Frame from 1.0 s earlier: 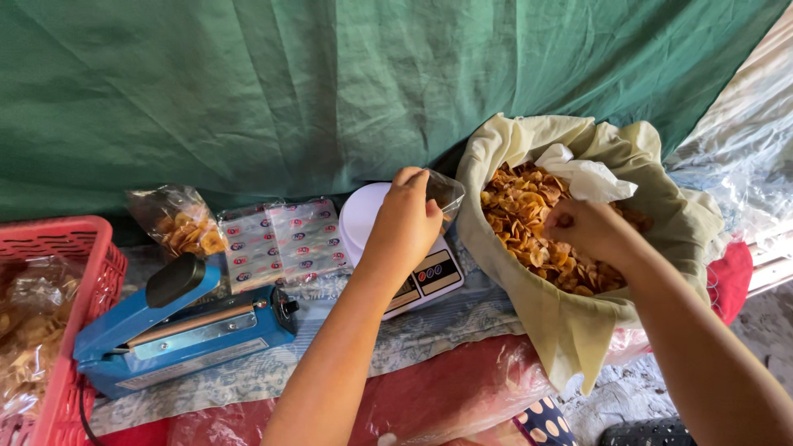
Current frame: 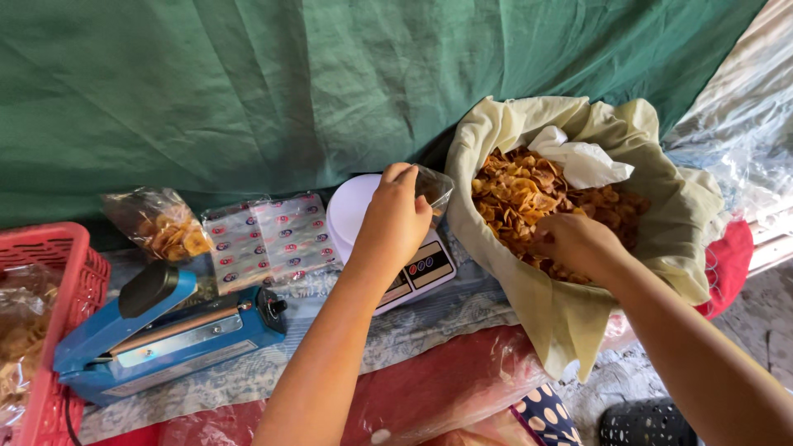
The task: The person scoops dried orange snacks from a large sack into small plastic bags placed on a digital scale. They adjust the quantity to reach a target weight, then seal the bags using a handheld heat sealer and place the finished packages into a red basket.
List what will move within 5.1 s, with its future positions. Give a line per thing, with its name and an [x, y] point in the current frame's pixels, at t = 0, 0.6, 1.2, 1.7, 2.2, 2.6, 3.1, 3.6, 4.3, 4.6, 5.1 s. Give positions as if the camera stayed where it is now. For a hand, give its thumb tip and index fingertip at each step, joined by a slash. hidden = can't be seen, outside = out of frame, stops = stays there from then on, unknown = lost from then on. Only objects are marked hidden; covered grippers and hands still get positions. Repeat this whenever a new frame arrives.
small clear plastic snack bag: [431, 193] [433, 195] [433, 194] [426, 190] [417, 186] [420, 188] [417, 190] [425, 205] [418, 205] [417, 209] [415, 215]
left hand: [418, 199]/[414, 168] [420, 202]/[420, 169] [420, 200]/[415, 170] [418, 199]/[410, 168] [403, 191]/[397, 162] [405, 193]/[401, 165] [410, 197]/[406, 169] [402, 203]/[410, 191] [395, 193]/[397, 180] [391, 194]/[395, 182] [394, 201]/[395, 191]
right hand: [531, 245]/[540, 237] [449, 177]/[444, 162] [539, 222]/[543, 205] [457, 176]/[460, 170] [547, 206]/[546, 195] [548, 194]/[547, 186] [433, 182]/[418, 168] [443, 200]/[439, 196] [496, 192]/[488, 175] [535, 216]/[531, 204] [516, 182]/[510, 170]

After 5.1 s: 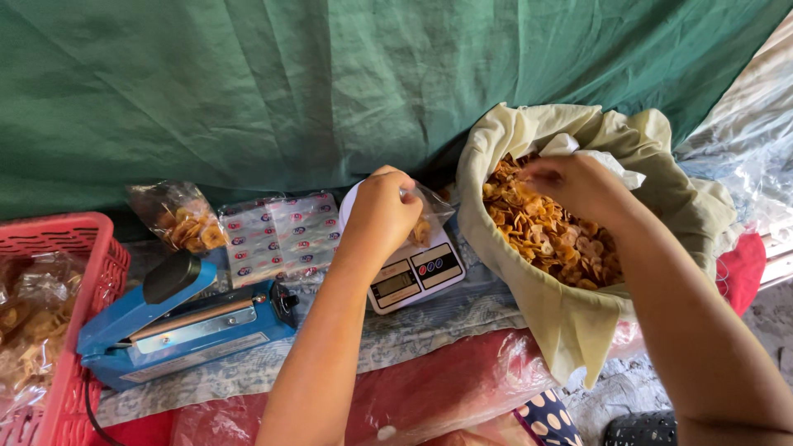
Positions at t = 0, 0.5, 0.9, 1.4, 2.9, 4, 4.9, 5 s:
small clear plastic snack bag: [426, 214] [423, 207] [404, 191] [414, 195] [423, 198] [416, 214] [409, 187] [409, 189]
left hand: [406, 200]/[406, 190] [405, 198]/[403, 177] [388, 182]/[383, 161] [396, 191]/[392, 169] [403, 197]/[399, 186] [398, 198]/[397, 198] [389, 186]/[392, 162] [388, 186]/[392, 161]
right hand: [527, 185]/[521, 173] [462, 176]/[454, 166] [539, 257]/[561, 206] [535, 187]/[529, 178] [445, 186]/[448, 188] [541, 192]/[537, 179] [534, 227]/[536, 218] [536, 231]/[536, 220]

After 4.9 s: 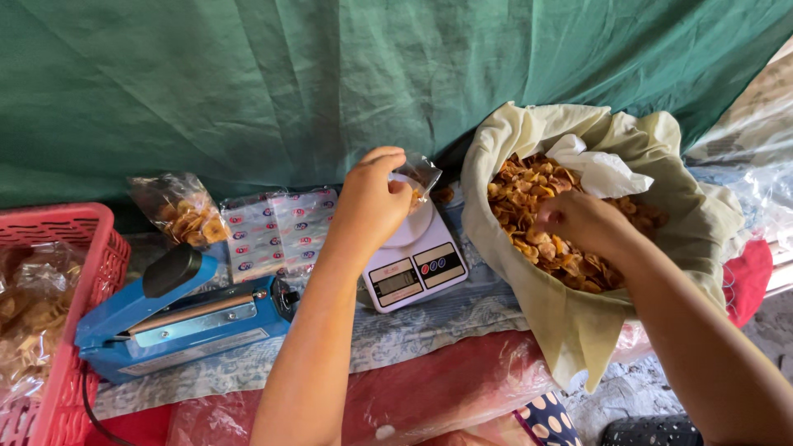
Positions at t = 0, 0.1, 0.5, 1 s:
right hand: [540, 228]/[543, 218] [542, 232]/[543, 221] [537, 229]/[533, 224] [540, 206]/[541, 199]

